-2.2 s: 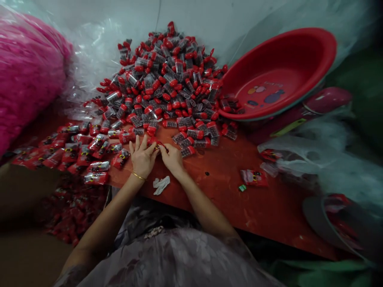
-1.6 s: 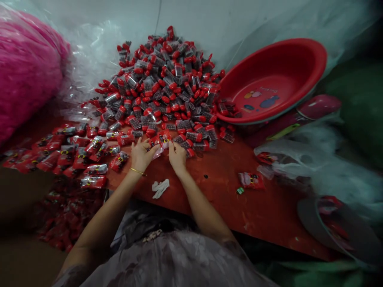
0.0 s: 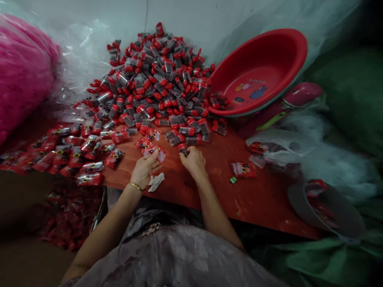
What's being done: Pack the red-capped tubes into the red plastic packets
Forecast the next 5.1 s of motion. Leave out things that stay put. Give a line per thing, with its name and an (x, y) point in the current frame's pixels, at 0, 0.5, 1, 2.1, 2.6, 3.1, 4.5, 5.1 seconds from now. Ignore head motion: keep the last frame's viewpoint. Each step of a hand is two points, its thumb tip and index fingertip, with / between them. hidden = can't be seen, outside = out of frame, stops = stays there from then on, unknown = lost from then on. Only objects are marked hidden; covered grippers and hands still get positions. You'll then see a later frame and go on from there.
red plastic packet: (157, 153) (164, 156) (170, 164) (163, 160) (159, 161) (134, 160) hidden hidden
red-capped tube: (183, 150) (182, 175) (185, 175) (176, 169) (168, 167) (136, 162) hidden hidden
red plastic packet: (153, 134) (153, 134) (153, 134) (153, 134) (153, 134) (153, 134) (156, 150) (158, 153)
left hand: (161, 150)/(158, 156) (167, 154)/(164, 160) (172, 159)/(171, 165) (175, 162)/(174, 163) (172, 165)/(172, 170) (143, 161)/(144, 164) (155, 149)/(157, 148) (159, 150)/(161, 153)
right hand: (182, 153)/(186, 151) (182, 178)/(183, 176) (183, 177)/(183, 176) (175, 170)/(173, 168) (168, 173)/(171, 172) (146, 168)/(149, 158) (156, 146)/(156, 149) (163, 151)/(161, 158)

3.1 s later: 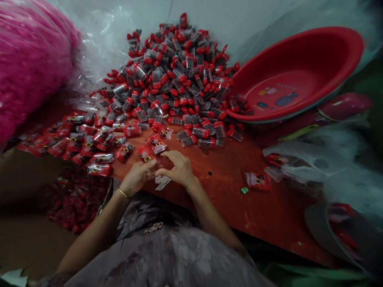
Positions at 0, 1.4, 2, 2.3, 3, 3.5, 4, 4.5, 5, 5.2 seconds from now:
red plastic packet: (166, 133) (169, 148) (171, 151) (167, 147) (178, 161) (167, 158) (172, 160) (178, 168) (177, 160) (178, 158)
red-capped tube: (189, 141) (189, 141) (189, 141) (191, 138) (191, 155) (186, 155) (189, 181) (190, 181) (189, 175) (189, 171)
left hand: (155, 158)/(155, 161) (169, 147)/(170, 146) (173, 149)/(173, 152) (170, 146)/(167, 147) (182, 161)/(178, 160) (167, 156)/(163, 156) (175, 159)/(172, 158) (182, 165)/(179, 161) (186, 170)/(178, 166) (187, 170)/(180, 169)
right hand: (157, 166)/(160, 155) (170, 145)/(169, 147) (176, 150)/(172, 157) (180, 140)/(180, 144) (185, 166)/(182, 163) (180, 157)/(192, 150) (192, 181)/(186, 180) (191, 179)/(185, 177) (188, 175)/(184, 172) (189, 172)/(185, 171)

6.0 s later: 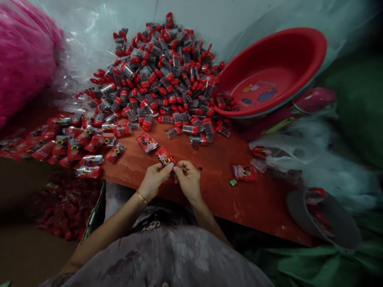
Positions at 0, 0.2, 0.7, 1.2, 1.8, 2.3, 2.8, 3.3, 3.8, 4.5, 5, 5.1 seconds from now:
red plastic packet: (166, 158) (133, 142) hidden hidden hidden hidden hidden hidden hidden hidden hidden hidden
red-capped tube: (171, 163) (135, 144) hidden hidden hidden hidden hidden hidden hidden hidden hidden hidden
red plastic packet: hidden (149, 141) (149, 141) (149, 141) (149, 141) (166, 146) (172, 152) (163, 157) (159, 152) (166, 162) (165, 159) (165, 157)
red-capped tube: (174, 132) (174, 132) (177, 145) (178, 146) (179, 148) (179, 148) (179, 148) (179, 148) (180, 148) (184, 175) (182, 172) (181, 171)
left hand: (176, 165)/(174, 166) (138, 140)/(141, 144) (151, 145)/(147, 138) (148, 143)/(145, 140) (151, 141)/(151, 139) (172, 153)/(172, 150) (173, 158)/(174, 156) (167, 158)/(166, 161) (159, 150)/(158, 151) (168, 161)/(166, 160) (172, 165)/(166, 159) (173, 164)/(168, 160)
right hand: (174, 167)/(176, 169) (170, 146)/(170, 142) (172, 153)/(171, 149) (166, 128)/(165, 129) (274, 180)/(274, 180) (217, 161)/(210, 157) (178, 159)/(172, 164) (169, 159)/(167, 168) (175, 146)/(185, 150) (183, 174)/(182, 174) (178, 172)/(176, 170) (177, 170)/(175, 169)

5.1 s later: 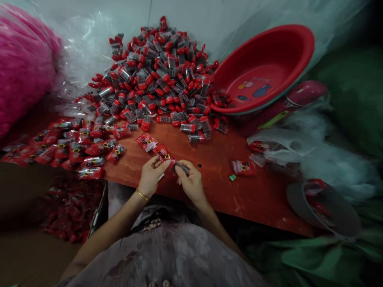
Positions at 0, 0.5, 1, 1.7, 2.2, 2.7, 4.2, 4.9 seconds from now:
red plastic packet: (164, 155) (157, 154) (156, 155) hidden hidden hidden hidden hidden
red-capped tube: (180, 167) (170, 165) (165, 162) hidden hidden hidden hidden hidden
red plastic packet: (147, 142) (147, 142) (147, 142) (147, 142) (149, 142) (153, 140) (167, 154) (166, 154)
red-capped tube: (196, 138) (196, 138) (196, 138) (196, 137) (190, 142) (183, 149) (191, 172) (180, 167)
left hand: (172, 161)/(167, 158) (170, 157)/(170, 159) (167, 156)/(169, 159) (110, 136)/(117, 135) (150, 145)/(150, 142) (155, 147)/(154, 142) (168, 153)/(165, 155) (175, 161)/(172, 158)
right hand: (176, 167)/(174, 166) (169, 166)/(166, 166) (165, 168)/(166, 167) (181, 146)/(185, 137) (168, 148)/(166, 145) (158, 142)/(154, 149) (195, 168)/(191, 172) (182, 162)/(178, 165)

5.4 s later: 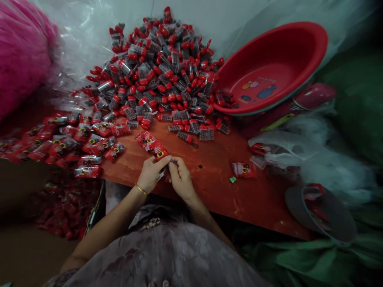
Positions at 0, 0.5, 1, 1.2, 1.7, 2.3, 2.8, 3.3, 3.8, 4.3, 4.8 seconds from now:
red plastic packet: (159, 151) (142, 150) hidden hidden hidden hidden hidden hidden hidden hidden hidden
red-capped tube: (169, 161) (145, 154) hidden hidden hidden hidden hidden hidden hidden hidden hidden
red plastic packet: (145, 140) (145, 140) (145, 140) (149, 141) (151, 141) (154, 141) (161, 147) (168, 152) (169, 157) (168, 155) (177, 168)
red-capped tube: (185, 137) (185, 137) (181, 147) (182, 149) (184, 155) (184, 155) (184, 156) (188, 172) (182, 170) (177, 167) (176, 179)
left hand: (172, 156)/(169, 160) (157, 153)/(157, 158) (118, 135)/(122, 133) (153, 144)/(148, 135) (153, 147)/(146, 136) (157, 143)/(156, 144) (161, 143)/(155, 150) (169, 149)/(164, 152) (173, 154)/(170, 154) (178, 160)/(173, 158) (187, 177)/(184, 169)
right hand: (171, 164)/(168, 163) (151, 160)/(153, 161) (176, 148)/(177, 145) (163, 147)/(165, 144) (158, 141)/(158, 143) (160, 140)/(159, 147) (175, 157)/(187, 153) (193, 172)/(192, 181) (187, 169)/(183, 177) (180, 170)/(177, 177) (182, 159)/(181, 161)

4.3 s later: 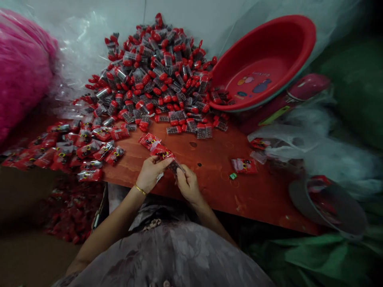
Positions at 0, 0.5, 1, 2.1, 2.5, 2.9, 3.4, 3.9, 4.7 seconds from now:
red plastic packet: (164, 155) (174, 167) (166, 148) hidden hidden hidden hidden hidden hidden
red-capped tube: (174, 166) (173, 177) (174, 163) hidden hidden hidden hidden hidden hidden
red plastic packet: (150, 142) (150, 142) (150, 142) (150, 142) (149, 142) (152, 141) (150, 141) (154, 136) (158, 157)
left hand: (173, 159)/(170, 157) (183, 175)/(181, 168) (175, 158)/(174, 157) (151, 144)/(145, 135) (154, 147)/(148, 137) (155, 147)/(152, 139) (154, 148)/(148, 135) (154, 143)/(152, 136) (161, 158)/(159, 162)
right hand: (177, 169)/(175, 176) (177, 157)/(177, 160) (176, 171)/(175, 177) (168, 146)/(168, 145) (152, 139)/(157, 140) (161, 136)/(159, 134) (158, 139)/(160, 142) (165, 132)/(164, 136) (160, 160)/(160, 167)

